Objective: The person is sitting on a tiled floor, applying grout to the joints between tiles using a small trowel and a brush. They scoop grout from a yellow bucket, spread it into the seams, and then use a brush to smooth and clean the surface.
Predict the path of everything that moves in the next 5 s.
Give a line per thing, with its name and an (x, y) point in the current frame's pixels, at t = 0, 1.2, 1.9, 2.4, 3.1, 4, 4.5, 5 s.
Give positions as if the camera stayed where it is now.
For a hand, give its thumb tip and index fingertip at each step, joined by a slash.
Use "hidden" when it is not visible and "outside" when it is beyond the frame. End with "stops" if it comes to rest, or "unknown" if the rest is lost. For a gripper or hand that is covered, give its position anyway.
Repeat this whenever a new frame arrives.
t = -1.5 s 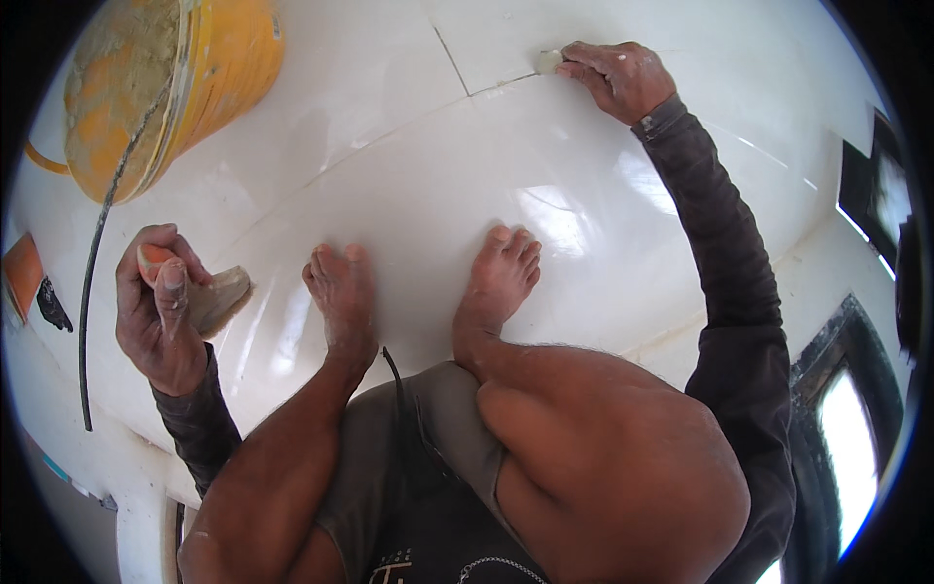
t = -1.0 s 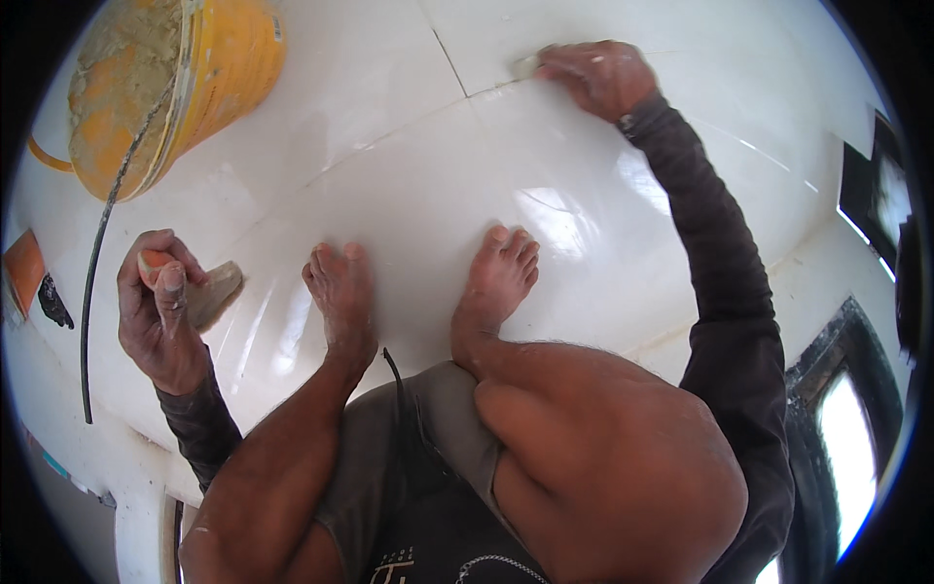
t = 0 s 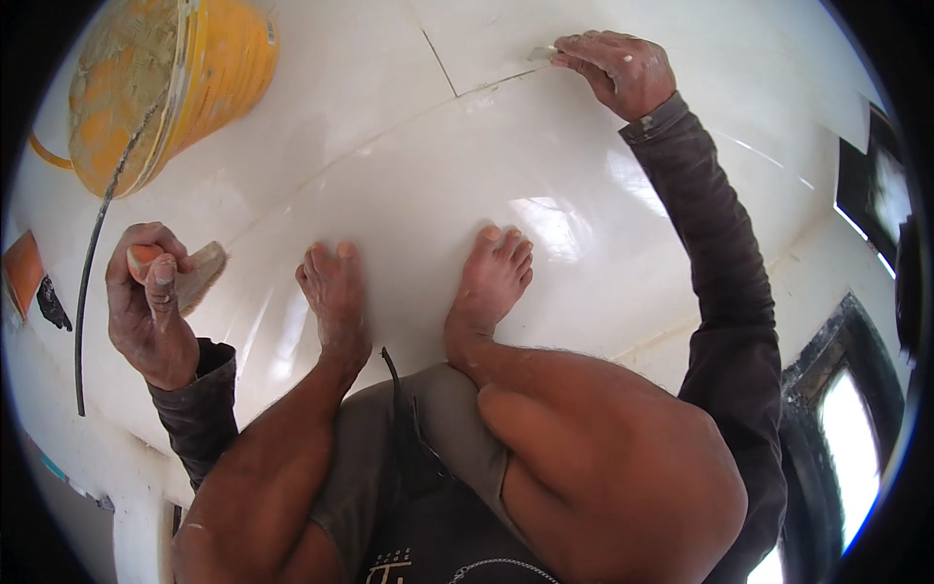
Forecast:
yellow-handled putty knife: (549, 54) (546, 94) (546, 146) (557, 123) (541, 129) (473, 148) (501, 118) (531, 118)
wide paintbrush with orange-tipped handle: (182, 274) (189, 299) (188, 292) (188, 281) (189, 269) (211, 255) (179, 279) (197, 263)
left hand: (169, 261)/(160, 234) (171, 282)/(163, 252) (167, 272)/(166, 242) unknown
right hand: (562, 64)/(559, 49) (549, 100)/(547, 109) (540, 103)/(536, 126) (542, 86)/(539, 102) (533, 83)/(533, 104) (498, 94)/(497, 113) (534, 72)/(527, 91) (556, 81)/(543, 103)

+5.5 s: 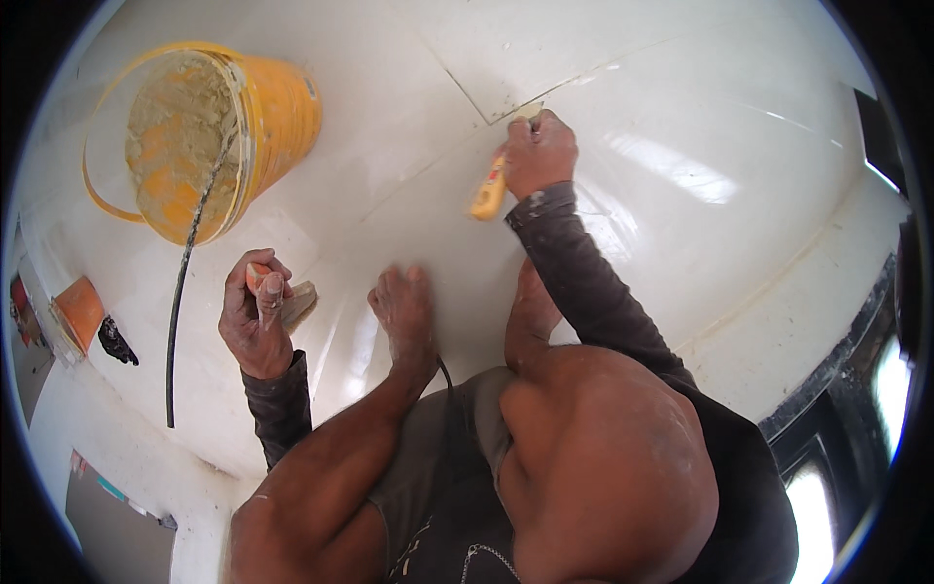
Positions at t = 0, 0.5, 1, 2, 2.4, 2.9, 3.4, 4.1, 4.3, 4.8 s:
yellow-handled putty knife: (501, 164) (530, 157) (485, 170) (642, 179) (642, 179) (642, 179) (642, 179) (451, 154) (527, 137) (596, 133)
wide paintbrush with orange-tipped handle: (286, 298) (286, 294) (285, 287) outside outside outside outside stops
yellow grout bucket: (216, 139) (216, 139) (216, 139) (216, 139) (216, 139) (216, 139) (209, 150) (325, 101) (303, 93) (312, 111)
long metal mixing rod: (187, 255) (187, 255) (187, 255) (187, 255) (187, 255) (187, 255) (185, 265) (260, 281) (240, 273) (253, 327)
grout-covered flat rectangular scraper: hidden hidden hidden hidden hidden hidden hidden (243, 156) (218, 159) (147, 216)
left hand: (271, 275)/(263, 255) (278, 274)/(268, 252) (276, 260)/(268, 236) (372, 299)/(352, 233) (291, 294)/(287, 258) (173, 281)/(181, 246) (149, 240)/(161, 210) (203, 235)/(195, 170) (184, 241)/(179, 175) (144, 291)/(123, 195)
right hand: (529, 114)/(527, 134) (530, 119)/(534, 136) (509, 126)/(511, 138) (613, 13)/outside outside outside (596, 25)/(610, 27) (518, 191)/(459, 143) (555, 168)/(493, 117) (632, 172)/(607, 110)

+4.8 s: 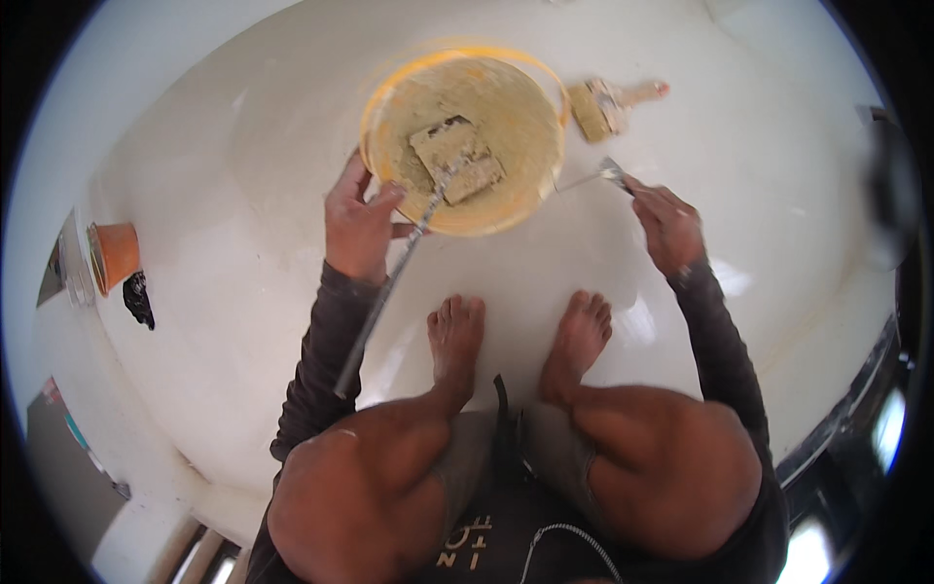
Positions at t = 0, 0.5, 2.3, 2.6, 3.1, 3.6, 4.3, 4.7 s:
yellow-handled putty knife: (623, 181) (572, 172) (509, 186) (557, 185) (547, 193) (593, 174) (541, 148) (545, 225)
yellow grout bucket: (466, 143) (485, 158) (454, 158) stops
long metal mixing rod: (404, 255) (475, 270) (481, 297) (481, 297) (541, 279) (554, 255) (514, 247) (514, 247)
grout-covered flat rectangular scraper: (444, 145) (407, 173) (388, 218) (450, 176) hidden hidden (428, 196) (421, 252)
left hand: (398, 181)/(387, 130) (405, 192)/(392, 127) (351, 222)/(318, 175) (445, 241)/(438, 226) (470, 219)/(464, 207) (445, 212)/(436, 199) (390, 213)/(379, 209) (387, 284)/(404, 276)
right hand: (637, 198)/(628, 169) (583, 175)/(598, 173) (534, 211)/(515, 182) (580, 208)/(569, 176) (590, 228)/(561, 200) (625, 201)/(602, 164) (572, 176)/(570, 142) (579, 262)/(563, 221)

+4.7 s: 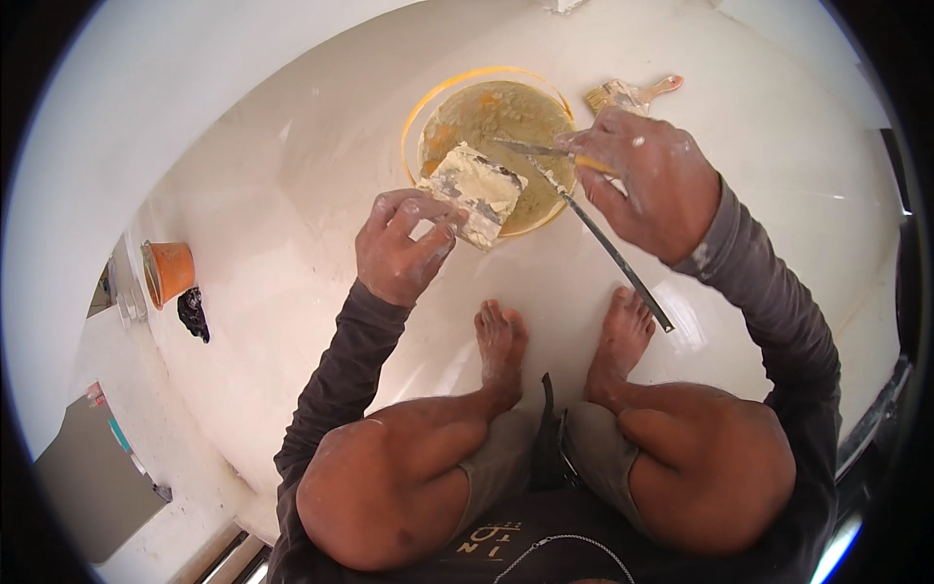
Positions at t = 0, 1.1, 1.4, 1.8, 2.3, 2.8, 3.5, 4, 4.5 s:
yellow-handled putty knife: (566, 155) (457, 138) (454, 96) (489, 147) (420, 189) (459, 193) (640, 134) (595, 182) (599, 181)
yellow grout bucket: (493, 153) (493, 153) (493, 153) (493, 153) (490, 152) (495, 161) (379, 175) (365, 186) (367, 186)
long metal mixing rod: (600, 238) (600, 238) (600, 238) (600, 238) hidden hidden (450, 182) (396, 176) (394, 176)
grout-covered flat rectangular scraper: (471, 193) (449, 208) (427, 142) (427, 132) (452, 136) (474, 141) (393, 165) (373, 164) hidden
left hand: (443, 230)/(458, 216) (424, 228)/(435, 207) (415, 170)/(420, 151) (394, 140)/(367, 110) (386, 160)/(379, 147) (410, 172)/(403, 160) (330, 199)/(326, 190) (324, 203)/(315, 197) (328, 203)/(317, 198)
right hand: (596, 173)/(578, 145) (482, 131)/(482, 125) (485, 110)/(467, 92) (514, 147)/(500, 135) (443, 185)/(441, 181) (465, 204)/(468, 200) (657, 157)/(653, 148) (610, 205)/(601, 180) (610, 198)/(604, 181)

